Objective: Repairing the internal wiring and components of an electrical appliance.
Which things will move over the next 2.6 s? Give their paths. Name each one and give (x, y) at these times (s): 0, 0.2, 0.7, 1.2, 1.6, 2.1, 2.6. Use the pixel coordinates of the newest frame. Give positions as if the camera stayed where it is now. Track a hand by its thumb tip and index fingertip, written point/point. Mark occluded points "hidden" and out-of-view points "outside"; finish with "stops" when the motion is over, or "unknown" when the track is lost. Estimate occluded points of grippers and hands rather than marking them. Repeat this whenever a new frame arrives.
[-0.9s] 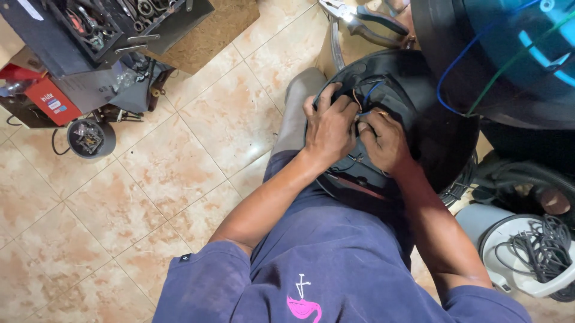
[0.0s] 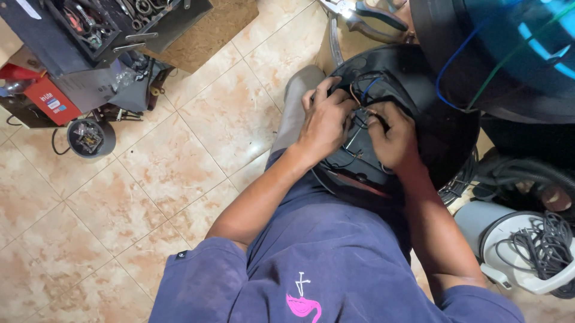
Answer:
left hand: (353, 116)/(355, 110) (352, 117)/(354, 110) (353, 117)/(357, 111) (357, 116)/(356, 114) (354, 101)/(351, 104) (358, 107)/(357, 104) (332, 107)/(338, 101)
right hand: (368, 118)/(365, 116) (359, 114)/(365, 111) (358, 118)/(360, 118) (359, 118)/(361, 122) (356, 133)/(352, 140) (373, 153)/(371, 145) (355, 164)/(351, 156)

